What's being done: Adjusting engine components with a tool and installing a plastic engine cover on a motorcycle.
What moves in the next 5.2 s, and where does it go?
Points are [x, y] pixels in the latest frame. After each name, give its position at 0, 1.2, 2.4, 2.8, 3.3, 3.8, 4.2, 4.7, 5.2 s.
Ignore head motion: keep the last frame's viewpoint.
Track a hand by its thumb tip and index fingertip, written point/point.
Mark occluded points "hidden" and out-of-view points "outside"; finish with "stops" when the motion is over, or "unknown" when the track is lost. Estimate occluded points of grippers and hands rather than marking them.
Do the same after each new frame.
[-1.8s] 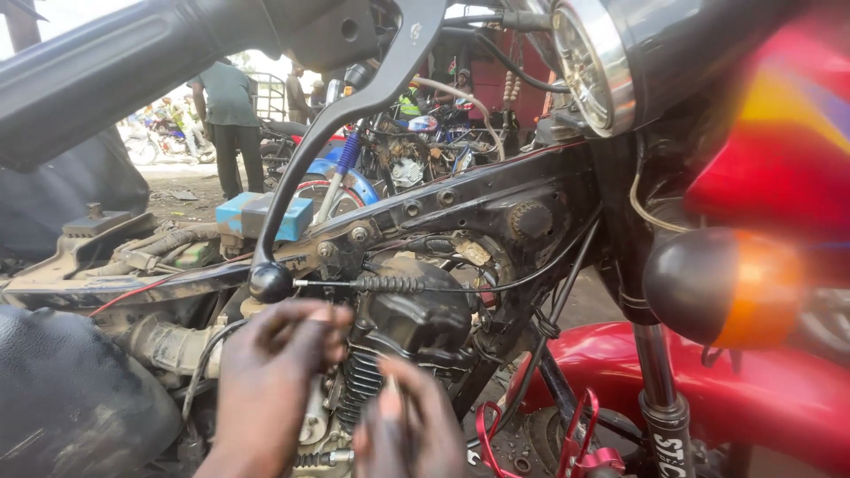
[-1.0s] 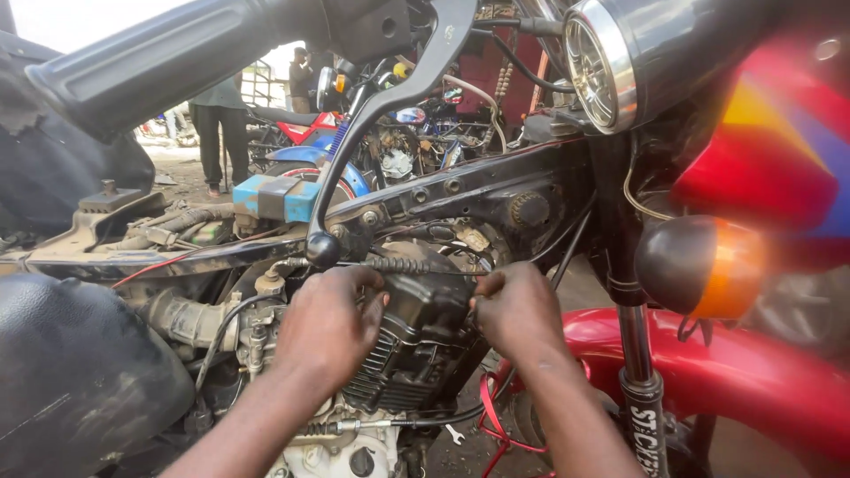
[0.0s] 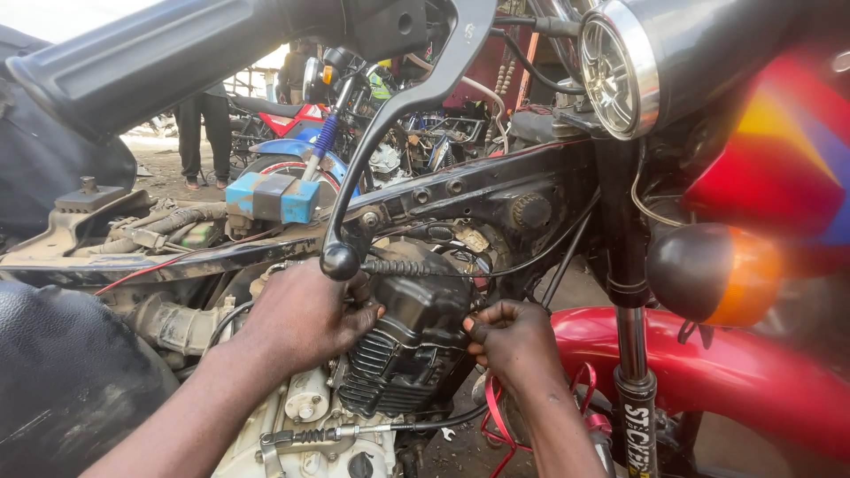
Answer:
left hand: [366, 313]/[354, 303] [378, 314]/[363, 307] [369, 307]/[359, 299] [378, 307]/[374, 301] [378, 305]/[373, 303] [372, 305]/[370, 303] [366, 304]/[356, 294] [349, 306]/[349, 303] [356, 296]/[339, 305]
right hand: [463, 323]/[474, 327] [470, 325]/[480, 323] [473, 331]/[472, 320] [476, 327]/[471, 319] [477, 328]/[472, 316] [466, 326]/[482, 308] [475, 327]/[472, 320] [471, 327]/[472, 321] [474, 327]/[477, 326]

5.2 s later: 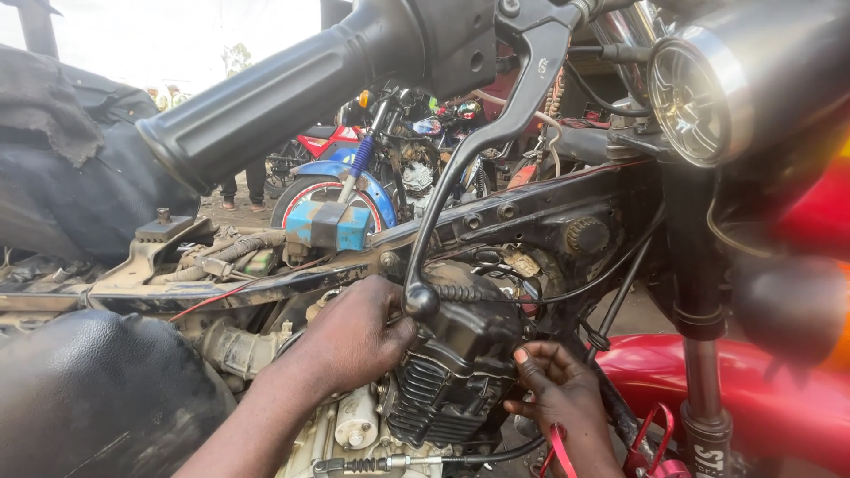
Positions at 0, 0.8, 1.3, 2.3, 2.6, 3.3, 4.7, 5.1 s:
left hand: [401, 325]/[384, 334] [407, 325]/[390, 318] [412, 323]/[387, 316] [403, 327]/[389, 334] [405, 328]/[399, 338] [401, 329]/[386, 337] stops

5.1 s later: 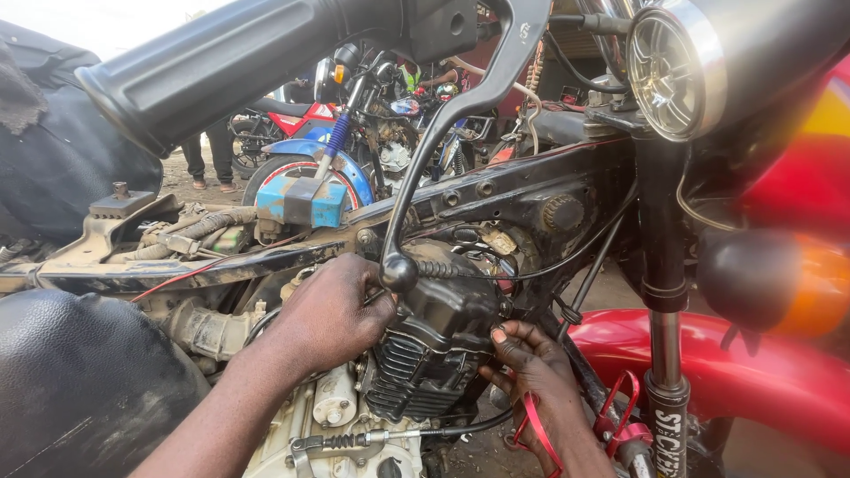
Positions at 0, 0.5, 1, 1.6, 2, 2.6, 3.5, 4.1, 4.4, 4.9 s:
left hand: [381, 304]/[360, 312] [382, 304]/[366, 309] [383, 299]/[364, 307] [390, 294]/[364, 315] [389, 289]/[363, 311] [386, 291]/[364, 310] [379, 298]/[374, 308] [377, 297]/[364, 311] [388, 317]/[412, 304] [412, 358]/[439, 380]
right hand: [496, 338]/[503, 331] [499, 335]/[501, 323] [498, 336]/[501, 330] [494, 338]/[506, 328] [495, 336]/[502, 329] [493, 337]/[501, 327] [496, 338]/[496, 323] [494, 338]/[496, 326] [495, 331]/[494, 317] [491, 330]/[491, 320]

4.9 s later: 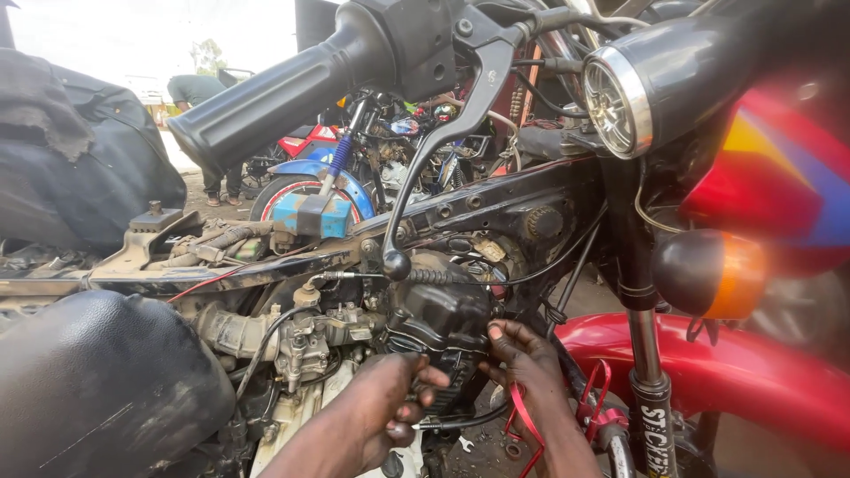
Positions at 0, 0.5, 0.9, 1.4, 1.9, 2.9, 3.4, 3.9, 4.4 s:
black engine valve cover: [442, 301] [442, 301] [430, 297] [438, 281] [442, 276] [442, 277] [441, 267] [446, 277] [447, 291]
small metal bolt: [493, 320] [469, 279] hidden hidden hidden hidden hidden hidden hidden
left hand: [420, 361]/[445, 380] [436, 331]/[477, 372] [406, 263]/[406, 274] [345, 185]/[354, 192] [337, 180]/[347, 192] [337, 183]/[350, 196] [335, 182]/[357, 188] [337, 185]/[349, 195] [343, 187]/[349, 205]
right hand: [492, 336]/[492, 328] [481, 297]/[471, 286] [434, 329]/[456, 286] [385, 295]/[489, 287] [398, 290]/[489, 284] [398, 295]/[481, 293] [400, 275]/[462, 290] [405, 285]/[490, 280] [494, 298]/[480, 291]

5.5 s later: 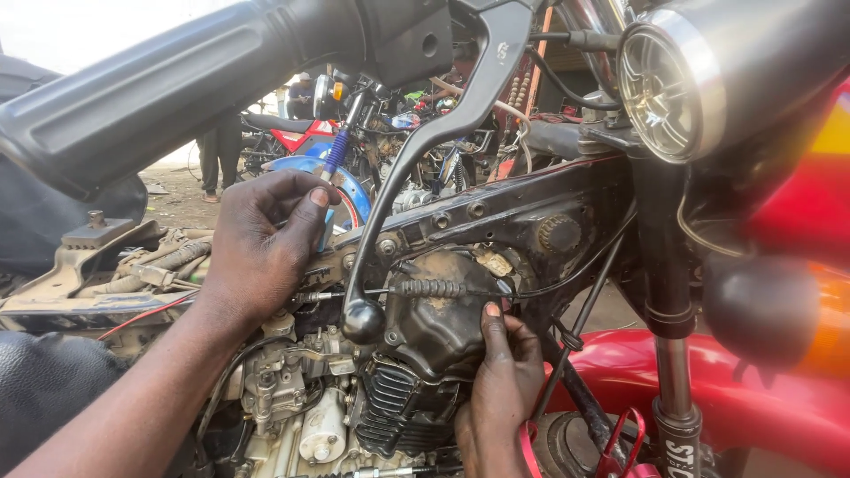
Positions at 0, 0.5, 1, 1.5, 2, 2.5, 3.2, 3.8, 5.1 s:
black engine valve cover: [440, 312] [445, 310] [442, 310] [450, 314] [459, 312] [460, 301] [441, 314] [442, 311] [460, 306]
left hand: [323, 196]/[340, 210] [372, 294]/[386, 299] [388, 352]/[397, 357] [413, 351]/[413, 373] [432, 367]/[416, 356] [422, 393]/[428, 401] [420, 371]/[429, 394] [388, 396]/[407, 388] [398, 379]/[371, 313]
right hand: [495, 310]/[504, 321] [480, 347]/[504, 316] [499, 324]/[483, 311] [509, 319]/[497, 313] [513, 336]/[514, 318] [418, 332]/[488, 308] [393, 279]/[439, 289] [412, 280]/[465, 289] [426, 322]/[510, 317]

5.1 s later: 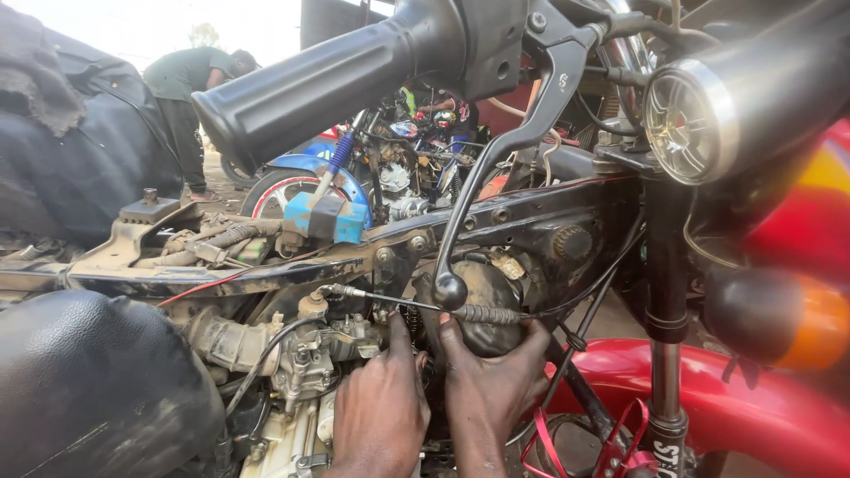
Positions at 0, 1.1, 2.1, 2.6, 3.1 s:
left hand: [414, 373]/[390, 310] [423, 371]/[396, 327] [416, 384]/[397, 324] [397, 386]/[396, 323] [411, 369]/[399, 329]
right hand: [444, 321]/[520, 321] [441, 323]/[496, 286] [444, 320]/[496, 283] [435, 321]/[507, 286] [426, 305]/[501, 285]

